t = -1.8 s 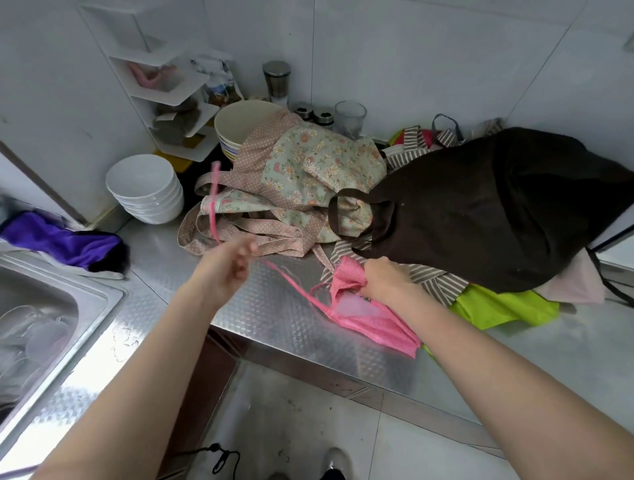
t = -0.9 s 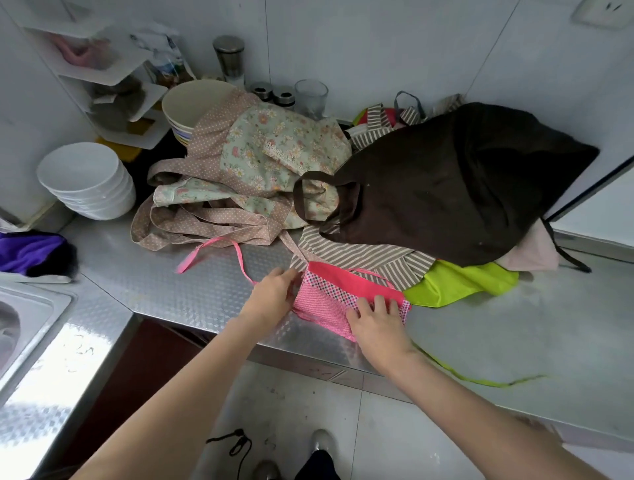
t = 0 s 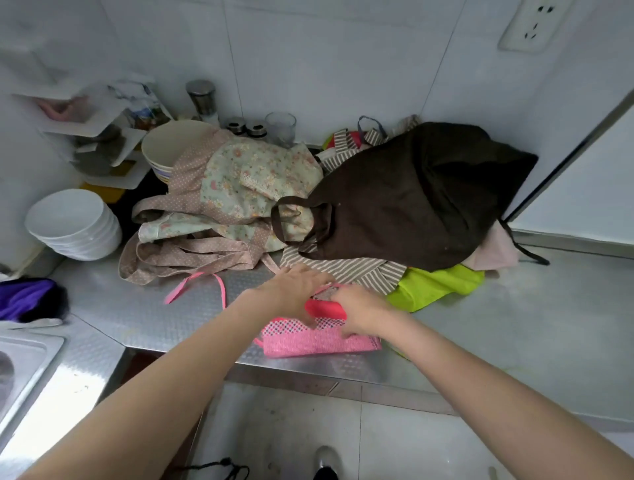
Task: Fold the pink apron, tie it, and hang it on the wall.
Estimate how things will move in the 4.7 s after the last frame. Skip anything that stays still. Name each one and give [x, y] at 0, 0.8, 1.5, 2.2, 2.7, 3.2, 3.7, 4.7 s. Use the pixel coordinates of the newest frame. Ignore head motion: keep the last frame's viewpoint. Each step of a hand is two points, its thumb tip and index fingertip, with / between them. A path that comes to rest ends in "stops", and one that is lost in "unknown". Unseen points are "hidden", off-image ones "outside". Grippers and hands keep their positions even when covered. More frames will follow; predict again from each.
pink apron with checkered stripe: [319, 331] [332, 224] [324, 275] [296, 233] [307, 243] [317, 167] [308, 283] [413, 245]
left hand: [314, 324]/[326, 283] [317, 177]/[325, 176] [344, 237]/[317, 238] [315, 180]/[320, 205] [311, 208]/[319, 207] [314, 122]/[320, 134] [344, 234]/[354, 251] [381, 219]/[390, 215]
right hand: [342, 331]/[335, 307] [367, 205]/[353, 191] [351, 245]/[366, 259] [432, 168]/[434, 178] [403, 164]/[426, 182] [356, 162]/[332, 163] [367, 203]/[363, 214] [478, 24]/[463, 17]

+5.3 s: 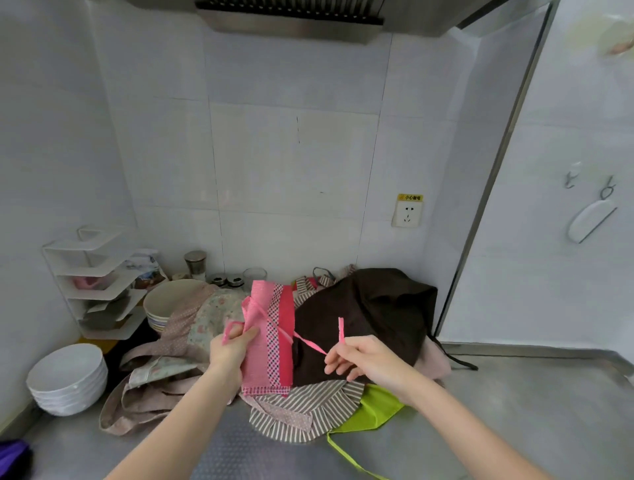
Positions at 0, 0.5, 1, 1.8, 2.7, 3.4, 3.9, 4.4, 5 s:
pink apron with checkered stripe: [269, 338] [316, 461] [322, 446] [317, 442] [316, 442] [322, 433] [318, 432] stops
left hand: [260, 327]/[252, 328] [314, 437]/[311, 439] [319, 409]/[319, 411] [311, 408]/[316, 409] [295, 391]/[299, 393] [310, 364]/[313, 374] [317, 376]/[319, 385] [317, 381]/[329, 377] [308, 394]/[312, 396]
right hand: [336, 345]/[326, 363] [307, 376]/[298, 394] [312, 372]/[303, 373] [302, 387]/[305, 397] [303, 410]/[301, 415] [315, 380]/[318, 391] [321, 390]/[315, 386] [319, 392]/[316, 384] [316, 392]/[310, 388]

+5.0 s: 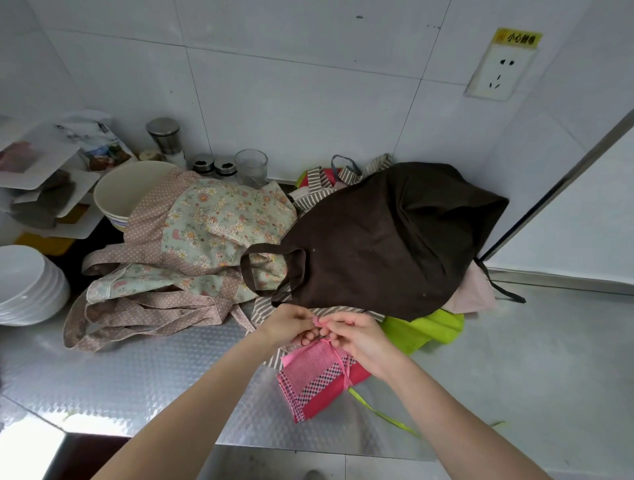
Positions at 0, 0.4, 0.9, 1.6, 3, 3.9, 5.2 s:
pink apron with checkered stripe: [321, 376] [324, 372] [323, 369] [325, 366] [329, 366] [329, 363] outside
left hand: [316, 325]/[320, 330] [327, 309]/[333, 327] [330, 316]/[331, 319] [327, 296]/[327, 303] [329, 313]/[334, 313] [327, 318]/[336, 310] outside
right hand: [326, 328]/[318, 325] [332, 312]/[336, 308] [330, 310]/[338, 306] [326, 315]/[325, 315] [335, 325]/[331, 320] [326, 321]/[333, 302] outside

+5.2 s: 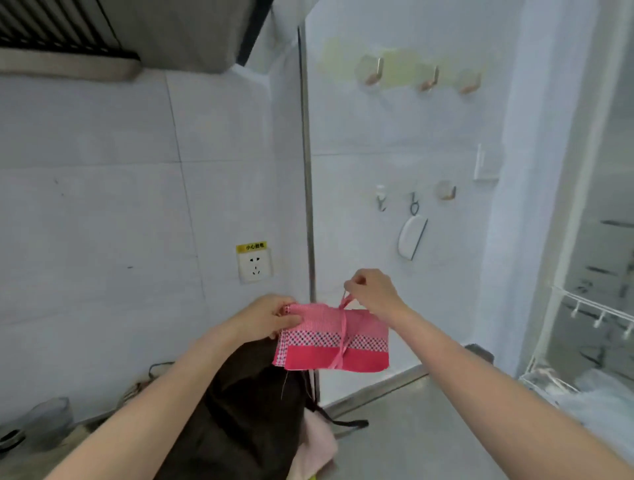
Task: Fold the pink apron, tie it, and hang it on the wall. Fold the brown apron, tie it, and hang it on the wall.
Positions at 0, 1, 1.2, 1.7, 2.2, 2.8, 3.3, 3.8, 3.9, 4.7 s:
pink apron with checkered stripe: [334, 338] [387, 100] [383, 111] [383, 129] [387, 131] [386, 130] [390, 131] [380, 134] [380, 134] [347, 137]
left hand: [303, 319]/[304, 322] [349, 84]/[350, 86] [347, 90]/[344, 92] [350, 112]/[343, 109] [347, 137]/[354, 102] [345, 135]/[349, 104] [351, 145]/[355, 105] [357, 165]/[346, 128] [360, 163]/[345, 128] [171, 414]/[178, 377]
right hand: [347, 285]/[350, 292] [374, 55]/[375, 53] [367, 60]/[370, 71] [402, 122]/[394, 113] [390, 100]/[381, 105] [391, 109]/[384, 108] [390, 98]/[390, 103] [370, 158]/[379, 125] [371, 159]/[380, 124] [213, 411]/[205, 410]

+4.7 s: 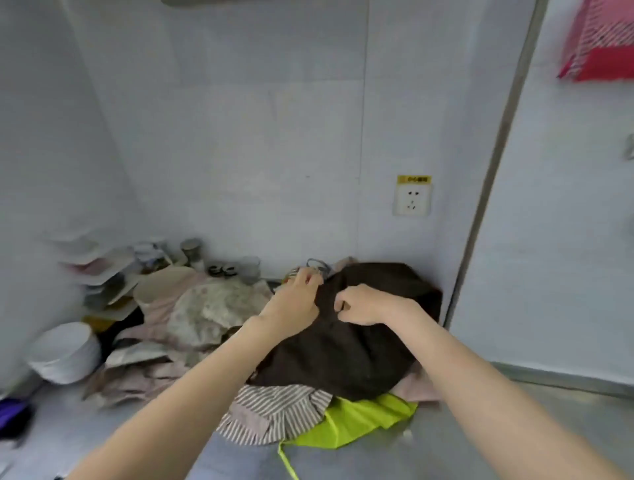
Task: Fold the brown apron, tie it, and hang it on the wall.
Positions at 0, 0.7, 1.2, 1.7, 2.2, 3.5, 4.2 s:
dark brown apron: [352, 336] [342, 317] [292, 259] [191, 331] [95, 258] [138, 294] [166, 265]
left hand: [313, 298]/[322, 274] [243, 359]/[255, 326] [205, 176]/[212, 178] [127, 257]/[131, 265] outside [33, 142]/[52, 130] [57, 151]/[76, 150]
right hand: [342, 310]/[336, 307] [294, 339]/[294, 347] [264, 216]/[264, 203] [235, 296]/[248, 299] [233, 159]/[253, 153] [279, 122]/[279, 122] [316, 214]/[322, 217]

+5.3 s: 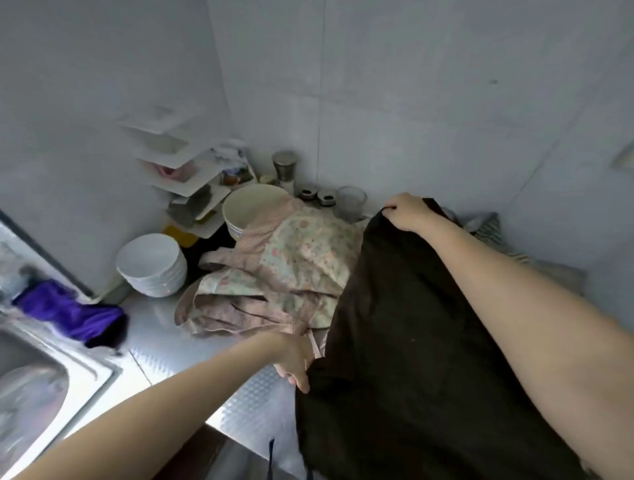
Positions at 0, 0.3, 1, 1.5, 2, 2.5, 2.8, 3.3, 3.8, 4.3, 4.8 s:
dark brown apron: [416, 366] [421, 380] [433, 394] [434, 397] [435, 412] [440, 392] [418, 405] [411, 416] [427, 417] [441, 403] [441, 397]
left hand: [307, 391]/[297, 384] [302, 356]/[306, 344] [316, 356]/[312, 343] [311, 372]/[292, 365] outside [312, 363]/[311, 362] [263, 415]/[262, 400] [312, 337]/[308, 334] [367, 373]/[378, 359] [363, 383]/[361, 373] [359, 365]/[363, 344]
right hand: [385, 210]/[381, 211] [409, 272]/[398, 260] [489, 297]/[487, 293] [416, 432]/[413, 404] outside/[392, 439] outside/[450, 471] outside outside/[513, 476] [506, 449]/[519, 448] [595, 347]/[632, 336] [437, 429]/[437, 421]

